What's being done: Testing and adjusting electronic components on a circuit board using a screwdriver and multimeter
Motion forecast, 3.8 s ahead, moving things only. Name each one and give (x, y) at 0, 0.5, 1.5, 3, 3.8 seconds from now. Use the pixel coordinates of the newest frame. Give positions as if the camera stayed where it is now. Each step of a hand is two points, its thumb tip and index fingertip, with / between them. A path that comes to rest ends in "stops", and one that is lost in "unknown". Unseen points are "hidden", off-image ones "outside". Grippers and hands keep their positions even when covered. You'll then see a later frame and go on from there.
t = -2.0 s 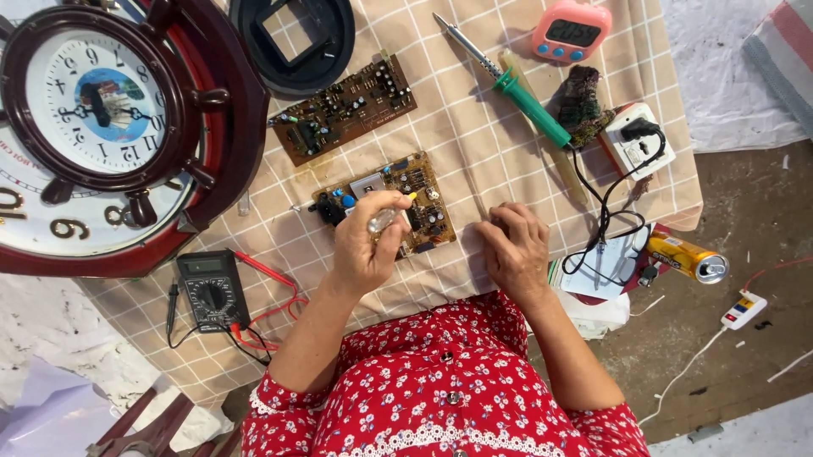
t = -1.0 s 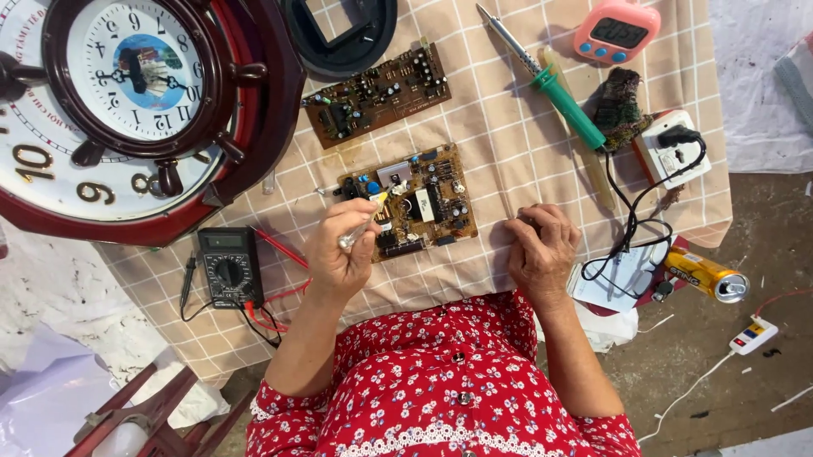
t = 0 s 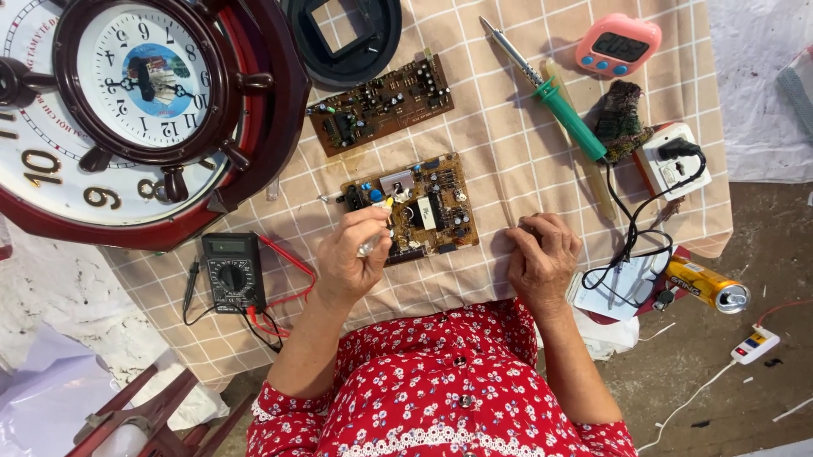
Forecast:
clear-handled tester screwdriver with yellow neck: (376, 228) (384, 231) (380, 217) (375, 222) (376, 211)
left hand: (390, 241)/(387, 228) (404, 238)/(394, 231) (384, 228)/(394, 205) (367, 225)/(384, 219) (375, 226)/(386, 205)

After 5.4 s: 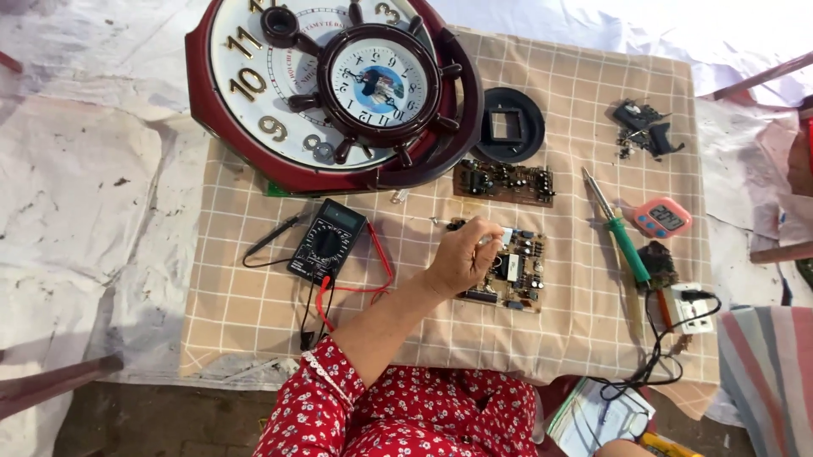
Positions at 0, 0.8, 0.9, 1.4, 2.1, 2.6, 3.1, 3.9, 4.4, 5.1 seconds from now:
clear-handled tester screwdriver with yellow neck: (486, 239) (524, 229) (538, 232) (575, 225) (602, 257) (588, 261) (585, 262) (586, 260) (587, 263) (595, 262)
left hand: (498, 241)/(504, 233) (532, 315)/(556, 305) (516, 295)/(536, 284) (478, 214)/(488, 205) (485, 237)/(483, 217) (486, 237)/(482, 218) (488, 234)/(484, 216) (487, 234)/(484, 216) (489, 234)/(484, 216) (491, 241)/(488, 220)

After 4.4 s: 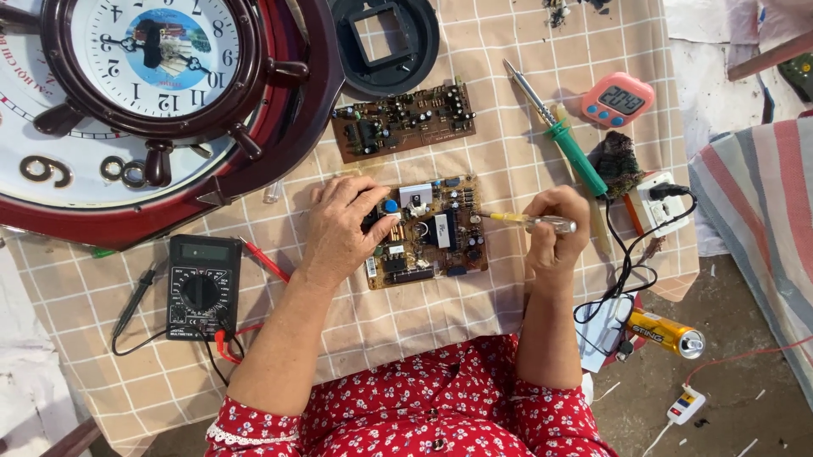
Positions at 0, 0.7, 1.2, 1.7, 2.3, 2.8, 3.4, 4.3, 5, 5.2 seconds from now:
clear-handled tester screwdriver with yellow neck: (528, 221) (536, 220) (521, 216) (524, 227) (524, 215) (520, 212) (524, 222) (525, 219) (398, 219) (388, 226)
left hand: (399, 217)/(388, 193) (406, 222)/(395, 195) (405, 223)/(394, 196) (408, 221)/(397, 194) (404, 219)/(393, 192) (402, 217)/(392, 193) (392, 211)/(386, 190) (533, 245)/(533, 225) (403, 227)/(392, 202) (390, 231)/(376, 215)
right hand: (544, 225)/(548, 194) (543, 229)/(535, 206) (515, 225)/(539, 186) (517, 233)/(517, 208) (543, 225)/(554, 193) (540, 223)/(545, 207) (535, 227)/(549, 210) (519, 215)/(515, 195) (517, 208)/(511, 190) (503, 203)/(501, 187)

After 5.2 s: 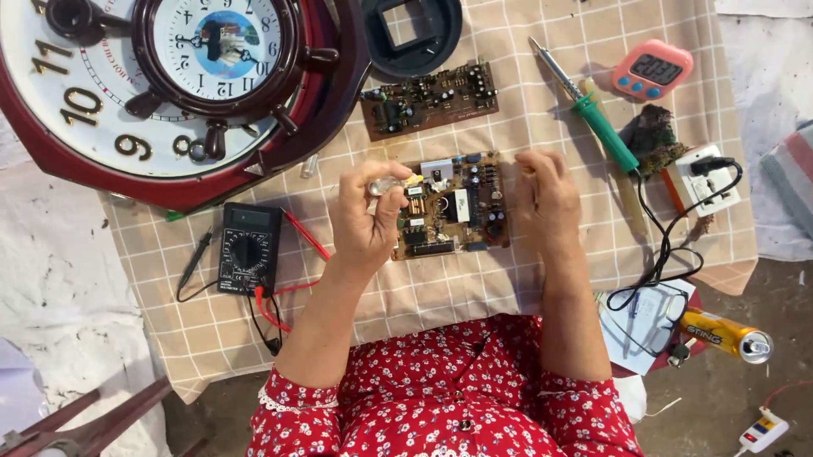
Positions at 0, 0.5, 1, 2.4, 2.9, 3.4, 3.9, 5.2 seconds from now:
clear-handled tester screwdriver with yellow neck: (398, 184) (419, 187) (422, 189) (435, 189) (431, 183) (427, 181) (358, 203) (323, 173)
left hand: (399, 188)/(388, 174) (422, 191)/(418, 179) (428, 196)/(421, 183) (432, 197)/(442, 181) (433, 192)/(434, 172) (435, 186)/(428, 169) (357, 205)/(353, 184) (355, 170)/(343, 167)

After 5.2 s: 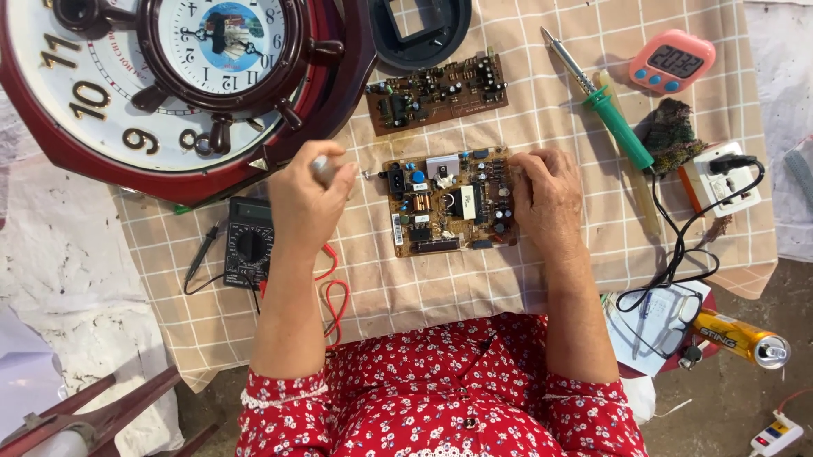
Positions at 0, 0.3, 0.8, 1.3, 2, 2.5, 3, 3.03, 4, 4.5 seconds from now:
clear-handled tester screwdriver with yellow neck: (325, 170) (339, 170) (355, 168) (363, 187) (366, 189) (366, 189) (363, 179) (361, 180) (347, 186) (349, 185)
left hand: (358, 168)/(346, 164) (360, 170)/(351, 168) (371, 174)/(362, 180) (378, 185)/(382, 176) (370, 187)/(382, 176) (374, 189)/(381, 179) (371, 190)/(371, 179) (371, 193)/(370, 180) (379, 180)/(380, 173) (378, 173)/(376, 165)

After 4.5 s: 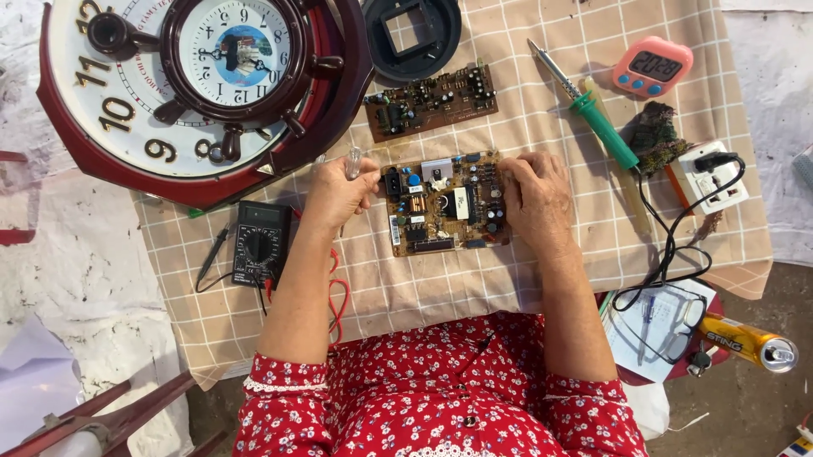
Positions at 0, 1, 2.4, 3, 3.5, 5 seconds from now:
clear-handled tester screwdriver with yellow neck: (349, 185) (344, 160) (331, 169) (335, 169) (331, 168) (353, 169)
left hand: (376, 173)/(374, 166) (350, 148)/(349, 120) (336, 161)/(334, 129) (345, 163)/(347, 133) (342, 163)/(343, 132) (369, 175)/(355, 149)

